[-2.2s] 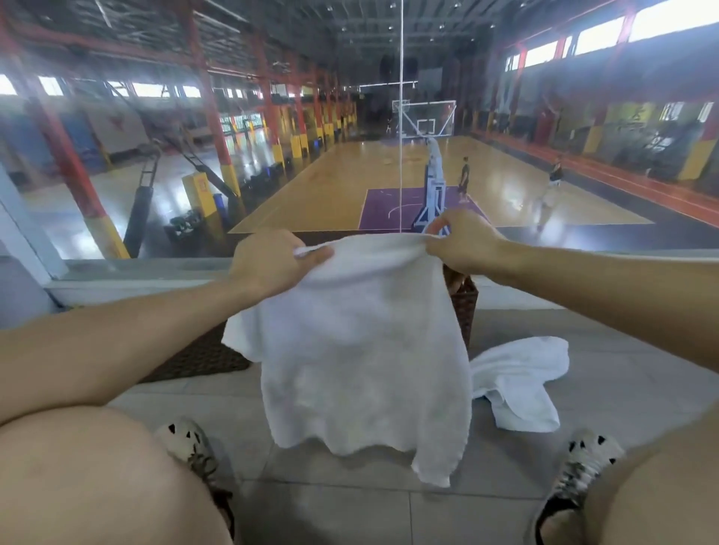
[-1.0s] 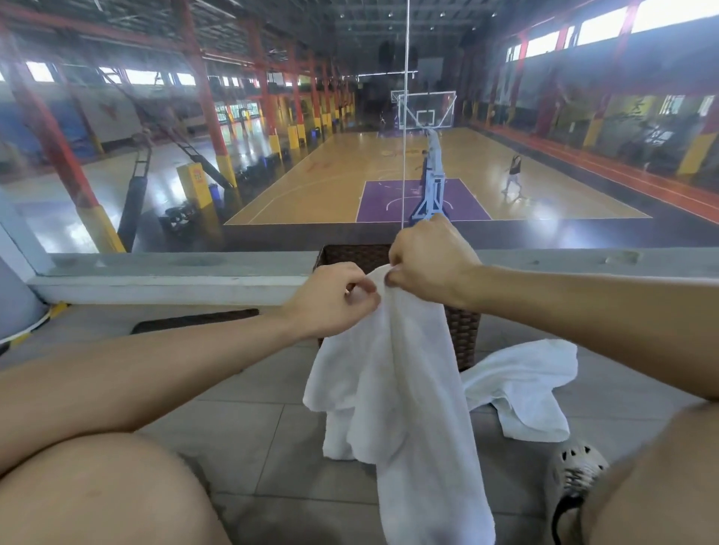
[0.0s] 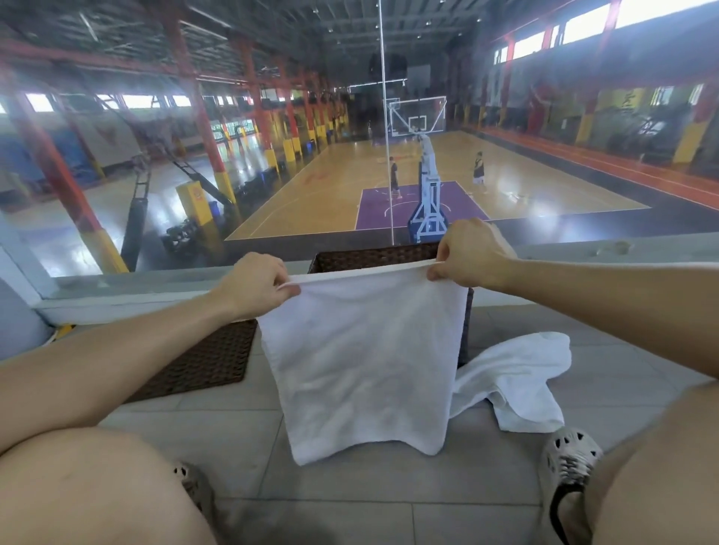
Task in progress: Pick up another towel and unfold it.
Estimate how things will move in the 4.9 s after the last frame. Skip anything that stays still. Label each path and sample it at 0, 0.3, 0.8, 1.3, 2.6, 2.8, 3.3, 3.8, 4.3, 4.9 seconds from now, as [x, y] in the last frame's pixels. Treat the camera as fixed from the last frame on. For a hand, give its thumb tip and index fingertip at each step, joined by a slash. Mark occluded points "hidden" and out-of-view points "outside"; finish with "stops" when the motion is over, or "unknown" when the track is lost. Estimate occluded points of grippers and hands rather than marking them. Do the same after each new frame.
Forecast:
plain white towel: [365, 360] [362, 360] [377, 360] [380, 361] [375, 343] [356, 341] [351, 364] [386, 333] [371, 351] [329, 371]
left hand: [300, 287]/[278, 297] [283, 284]/[256, 298] [275, 309]/[249, 317] [273, 290]/[269, 309] [270, 287]/[268, 292] [263, 274]/[258, 272] [302, 263]/[310, 263] [285, 283]/[299, 273] [283, 255]/[289, 251] [266, 260]/[285, 268]
right hand: [427, 273]/[446, 272] [434, 278]/[449, 279] [438, 261]/[447, 260] [434, 275]/[453, 270] [437, 260]/[468, 267] [440, 269]/[468, 274] [371, 335]/[393, 323] [414, 242]/[404, 240] [403, 267]/[386, 269] [376, 351]/[380, 341]

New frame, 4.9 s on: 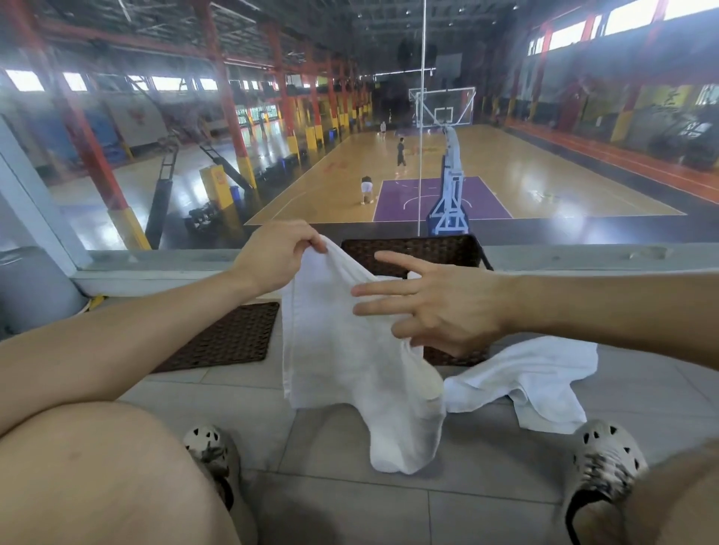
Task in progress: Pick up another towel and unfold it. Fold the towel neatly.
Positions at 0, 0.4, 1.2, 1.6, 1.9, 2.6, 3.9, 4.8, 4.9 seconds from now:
plain white towel: [359, 354] [370, 335] [389, 375] [383, 316] [380, 342] [380, 326] [361, 456] [368, 440] [349, 436]
left hand: [302, 241]/[320, 250] [319, 245]/[334, 245] [343, 232]/[327, 262] [350, 245]/[344, 247] [358, 247]/[348, 237] [364, 330]/[363, 292] [313, 458]/[311, 428] [352, 452]/[355, 434] [331, 453]/[335, 449]
right hand: [409, 337]/[413, 328] [399, 254]/[412, 257] [380, 249]/[396, 251] [386, 239]/[405, 243] [389, 246]/[419, 243] [361, 250]/[374, 246] [415, 433]/[423, 409] [426, 426]/[441, 427] [406, 403]/[418, 400]

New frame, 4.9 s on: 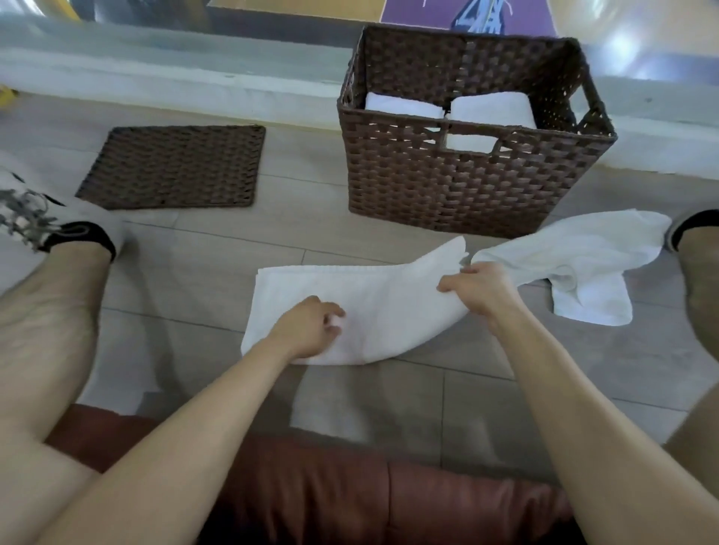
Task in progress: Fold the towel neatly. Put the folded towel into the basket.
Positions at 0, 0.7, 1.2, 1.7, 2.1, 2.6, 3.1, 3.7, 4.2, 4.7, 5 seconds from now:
plain white towel: [359, 309] [300, 308] [312, 294] [369, 286] [454, 292] [499, 127] outside [412, 96] [405, 117] [409, 102] [409, 102]
left hand: [336, 322]/[340, 316] [261, 311]/[260, 311] [307, 335]/[313, 306] [343, 264]/[338, 253] [356, 190]/[354, 177] outside outside [382, 76]/[388, 63] [361, 141]/[382, 101] [429, 116]/[431, 92] [585, 124]/[558, 130]
right hand: [437, 285]/[449, 280] [324, 317]/[366, 318] [328, 298]/[335, 309] [373, 259]/[380, 227] [515, 158]/[530, 128] [571, 41]/[558, 26] outside [440, 102]/[443, 109] [415, 149]/[421, 102] [465, 88]/[472, 85] [671, 104]/[664, 119]

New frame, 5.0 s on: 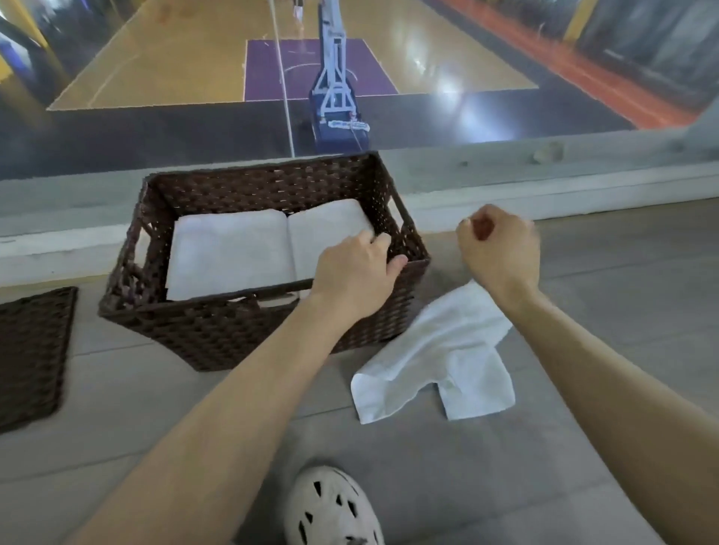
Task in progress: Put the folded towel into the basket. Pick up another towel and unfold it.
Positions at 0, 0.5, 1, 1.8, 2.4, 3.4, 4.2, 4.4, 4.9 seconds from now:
white towel with green lettering: [444, 354] [455, 349] [492, 308] [182, 479] [189, 421] [273, 535] [173, 543] [182, 516] outside
left hand: [403, 252]/[384, 253] [404, 278]/[391, 258] [415, 314]/[409, 226] unknown
right hand: [467, 221]/[468, 232] [445, 371]/[450, 340] [486, 284]/[484, 253] unknown

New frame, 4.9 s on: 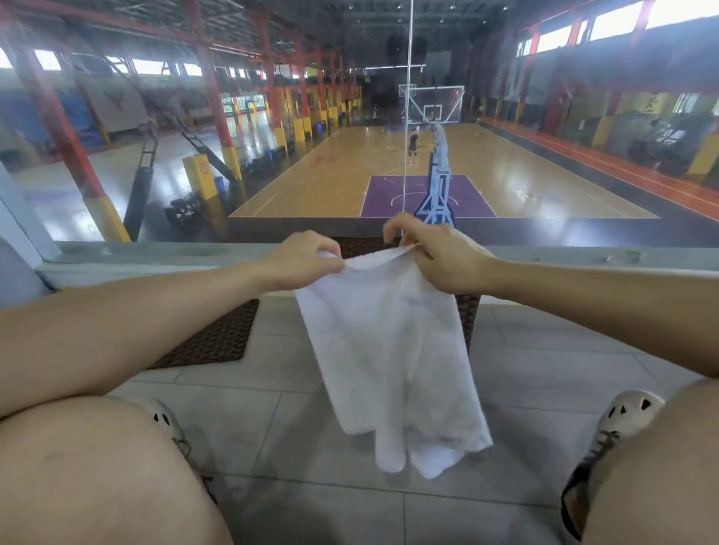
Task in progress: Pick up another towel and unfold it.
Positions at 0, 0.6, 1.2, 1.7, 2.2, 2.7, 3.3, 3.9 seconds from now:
white towel with green lettering: [391, 354] [348, 343] [359, 368] [393, 342] [390, 378] [400, 364] [355, 368] [369, 367]
left hand: [341, 263]/[324, 273] [348, 229]/[331, 253] [301, 268]/[320, 287] [337, 287]/[373, 276] [381, 337]/[370, 313] [377, 324]/[391, 304] [344, 312]/[302, 302] [341, 339]/[341, 343]
right hand: [427, 250]/[390, 242] [392, 297]/[381, 300] [376, 284]/[385, 283] [381, 268]/[385, 265] [391, 263]/[392, 264] [388, 270]/[387, 272] [417, 261]/[418, 261] [424, 253]/[425, 253]

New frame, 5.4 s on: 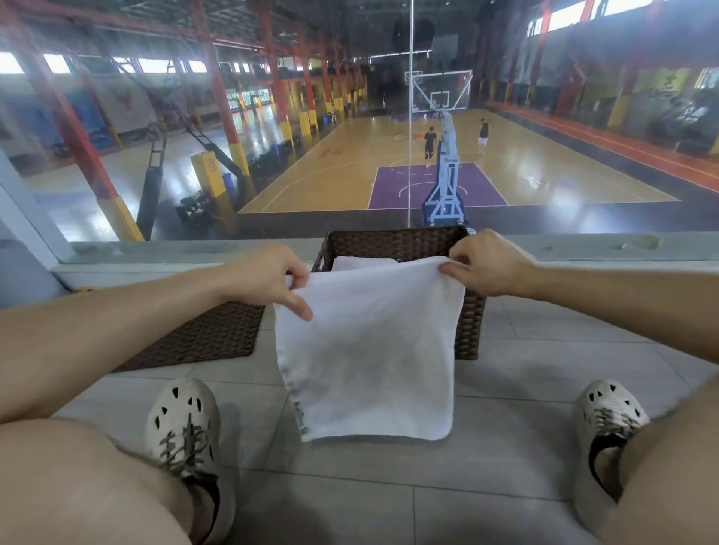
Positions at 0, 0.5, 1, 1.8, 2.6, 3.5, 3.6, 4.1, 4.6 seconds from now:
white towel with green lettering: [371, 351] [368, 348] [371, 330] [365, 328] [357, 344] [336, 353] [340, 357] [350, 364] [349, 338]
left hand: [312, 316]/[283, 293] [315, 293]/[283, 297] [305, 278]/[294, 281] [304, 274]/[300, 269] [302, 285]/[288, 277] [283, 257]/[280, 240] [283, 266]/[284, 254] [311, 280]/[312, 274] [331, 267]/[325, 262]
right hand: [441, 266]/[466, 280] [453, 274]/[466, 281] [453, 263]/[461, 262] [459, 270]/[461, 259] [399, 274]/[414, 279] [403, 306]/[392, 311] [390, 300]/[396, 308] [353, 308]/[355, 311] [352, 271]/[363, 276]

